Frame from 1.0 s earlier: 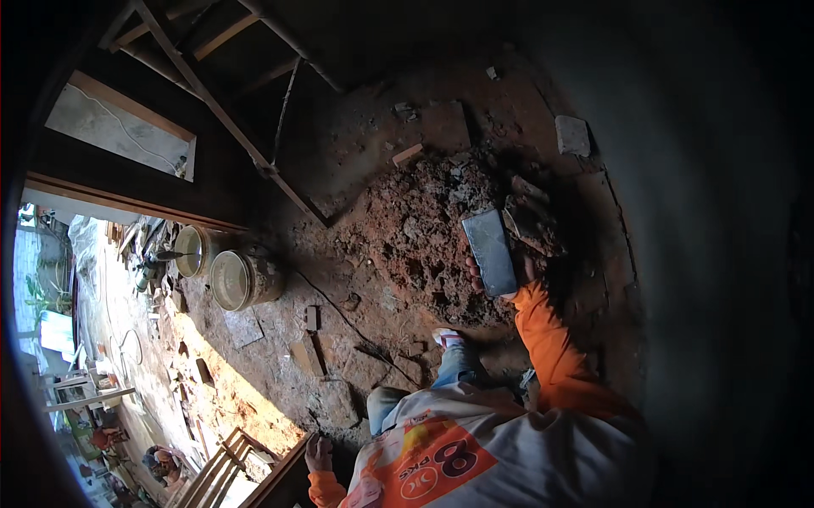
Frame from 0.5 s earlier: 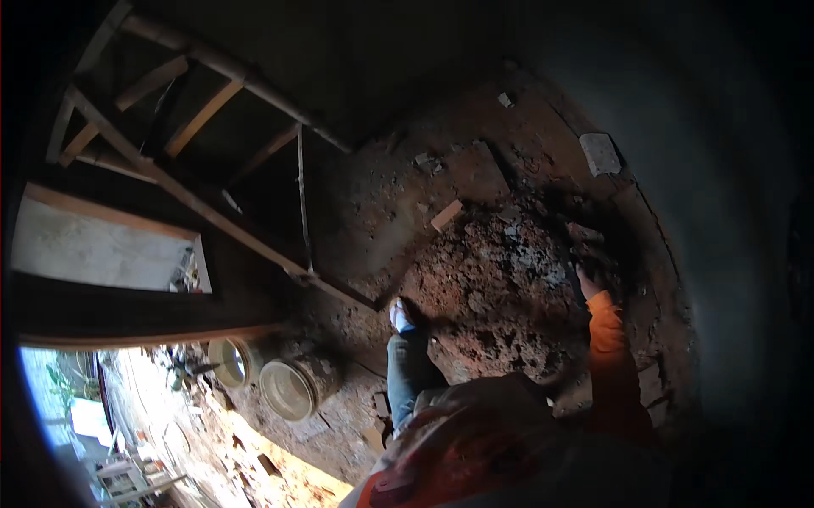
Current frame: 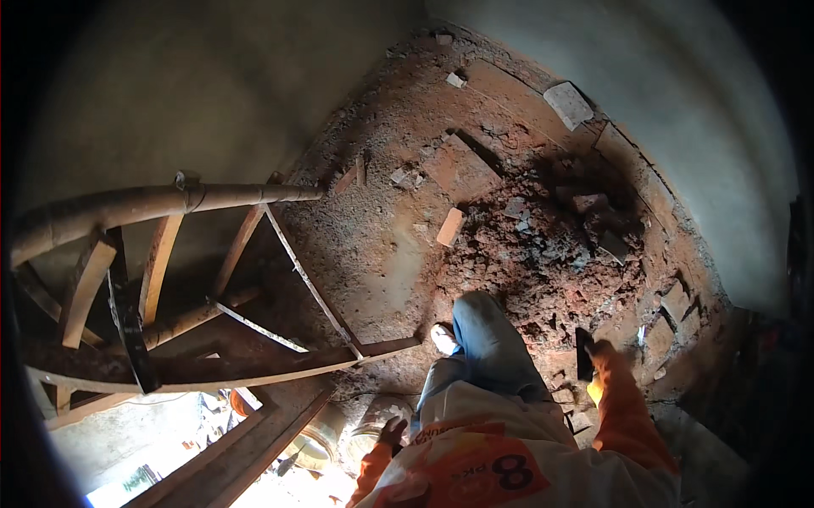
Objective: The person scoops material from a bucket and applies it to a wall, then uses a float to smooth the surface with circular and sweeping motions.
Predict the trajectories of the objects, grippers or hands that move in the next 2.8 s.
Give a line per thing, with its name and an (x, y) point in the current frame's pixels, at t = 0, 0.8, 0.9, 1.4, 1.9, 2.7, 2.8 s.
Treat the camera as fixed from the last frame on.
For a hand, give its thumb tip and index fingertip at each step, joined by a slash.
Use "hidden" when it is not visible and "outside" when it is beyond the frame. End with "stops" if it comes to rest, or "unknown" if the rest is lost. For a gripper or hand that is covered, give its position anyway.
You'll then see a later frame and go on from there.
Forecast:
dark rectangular plastering float: (584, 354) (510, 82) (494, 71) (485, 57) (395, 67) (392, 55) (392, 58)
left hand: (405, 418)/(398, 413) (393, 223)/(386, 236) (390, 215)/(382, 228) (370, 106)/(365, 115) (356, 71)/(355, 73) (332, 70)/(332, 69) (327, 71)/(326, 70)
right hand: (584, 341)/(593, 355) (522, 77)/(523, 75) (512, 63)/(513, 61) (488, 49)/(491, 53) (401, 63)/(402, 65) (399, 48)/(400, 50) (399, 51)/(400, 53)

